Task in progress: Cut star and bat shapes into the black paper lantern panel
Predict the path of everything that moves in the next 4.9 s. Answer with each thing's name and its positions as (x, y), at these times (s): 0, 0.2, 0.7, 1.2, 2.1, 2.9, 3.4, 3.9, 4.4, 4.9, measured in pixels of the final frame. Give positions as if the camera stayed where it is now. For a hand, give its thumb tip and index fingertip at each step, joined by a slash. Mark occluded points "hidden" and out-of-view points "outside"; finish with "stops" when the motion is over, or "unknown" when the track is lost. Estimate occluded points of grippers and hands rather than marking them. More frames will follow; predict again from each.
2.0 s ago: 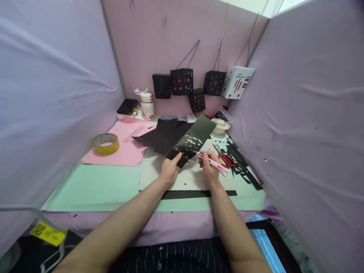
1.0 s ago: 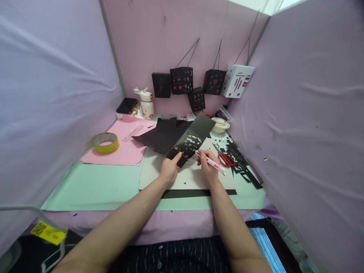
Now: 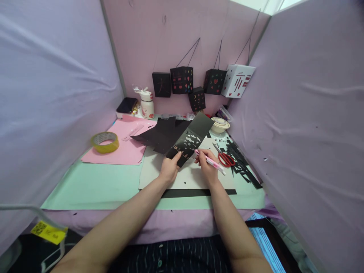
left hand: (183, 151)/(180, 146) (183, 150)/(180, 146) (183, 151)/(180, 147) (183, 151)/(180, 148) (182, 152)/(180, 148) (182, 151)/(178, 147) (183, 152)/(179, 147) (181, 150)/(177, 145) (184, 152)/(180, 146) (174, 145)/(182, 144)
right hand: (200, 153)/(197, 153) (202, 153)/(198, 152) (201, 150)/(199, 151) (198, 151)/(198, 153) (198, 152)/(197, 154) (199, 151)/(198, 153) (198, 151)/(198, 153) (206, 150)/(206, 147) (200, 150)/(204, 149) (201, 152)/(206, 151)

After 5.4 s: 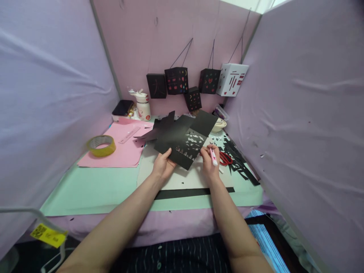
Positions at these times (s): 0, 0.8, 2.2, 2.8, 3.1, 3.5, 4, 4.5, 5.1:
black paper lantern template: (173, 136) (178, 137) (178, 138) (177, 138) (175, 137) (169, 143) (168, 146) (168, 146) (165, 151)
pink craft knife: (213, 156) (216, 156) (216, 155) (216, 155) (215, 155) (212, 156) (214, 155) (214, 157) (204, 159)
left hand: (172, 148)/(170, 142) (180, 154)/(175, 143) (181, 155)/(177, 146) (180, 154)/(176, 146) (179, 154)/(175, 145) (173, 162)/(167, 152) (171, 164)/(171, 158) (171, 164)/(168, 155) (187, 186)/(191, 186)
right hand: (202, 149)/(208, 147) (205, 151)/(212, 147) (206, 151)/(213, 147) (204, 151)/(212, 148) (203, 150)/(210, 148) (200, 155)/(203, 149) (203, 154)/(203, 149) (202, 154)/(202, 149) (197, 161)/(199, 156)

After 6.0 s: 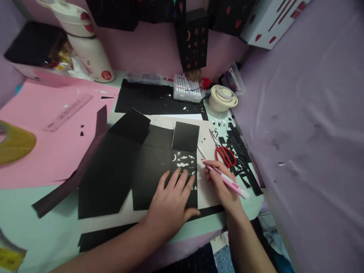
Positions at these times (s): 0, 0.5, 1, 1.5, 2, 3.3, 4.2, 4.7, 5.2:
pink craft knife: (227, 181) (223, 188) (217, 191) (217, 192) (218, 191) (217, 191) (224, 181) (221, 177) (221, 178)
right hand: (210, 171)/(205, 165) (205, 173)/(205, 174) (201, 174)/(201, 177) (200, 174)/(200, 179) (201, 174)/(201, 178) (201, 175)/(200, 177) (205, 176)/(204, 170) (203, 172)/(200, 174) (203, 172)/(200, 174)

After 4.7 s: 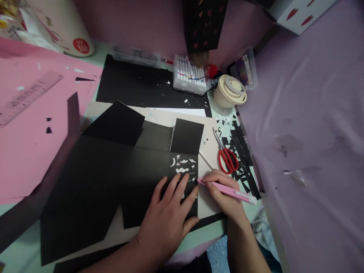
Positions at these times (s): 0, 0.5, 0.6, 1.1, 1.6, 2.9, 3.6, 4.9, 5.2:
black paper lantern template: (123, 175) (123, 175) (123, 175) (124, 174) (124, 168) (133, 166) (119, 182) (126, 185) (126, 185)
pink craft knife: (227, 190) (227, 191) (227, 191) (229, 201) hidden hidden hidden outside hidden
left hand: (201, 215)/(199, 187) (201, 216)/(199, 187) (201, 216)/(199, 188) (201, 217)/(199, 186) (199, 216)/(194, 189) (1, 248)/outside outside/(18, 248) (171, 204)/(171, 180) (171, 203)/(170, 179)
right hand: (207, 182)/(203, 184) (206, 181)/(203, 184) (207, 182)/(203, 185) (208, 185)/(205, 181) (212, 182)/(211, 169) (190, 181)/(194, 167) (196, 182)/(200, 170) (206, 137)/(198, 132) (219, 148)/(213, 134)

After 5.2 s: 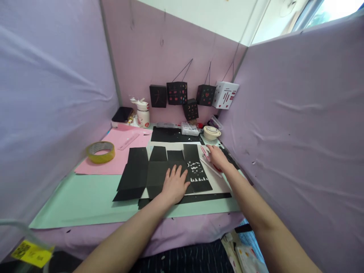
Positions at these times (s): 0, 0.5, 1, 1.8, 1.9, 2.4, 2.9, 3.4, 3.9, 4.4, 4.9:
white pen: (212, 168) (209, 165) (209, 146) (209, 144) (210, 145) (216, 148) (218, 149) (217, 149) (199, 150) (198, 153) (196, 153)
left hand: (189, 181)/(187, 171) (189, 181)/(186, 171) (189, 181)/(186, 171) (195, 179)/(186, 183) (196, 181)/(187, 184) (189, 181)/(190, 172) (189, 182)/(189, 175) stops
right hand: (210, 154)/(206, 149) (212, 166)/(209, 161) (206, 144)/(207, 149) (201, 141)/(204, 145) (201, 141)/(204, 145) (207, 145)/(211, 148) (210, 144)/(214, 148) (208, 146)/(211, 148) (188, 152)/(190, 154) (188, 156)/(189, 158) (188, 157)/(189, 160)

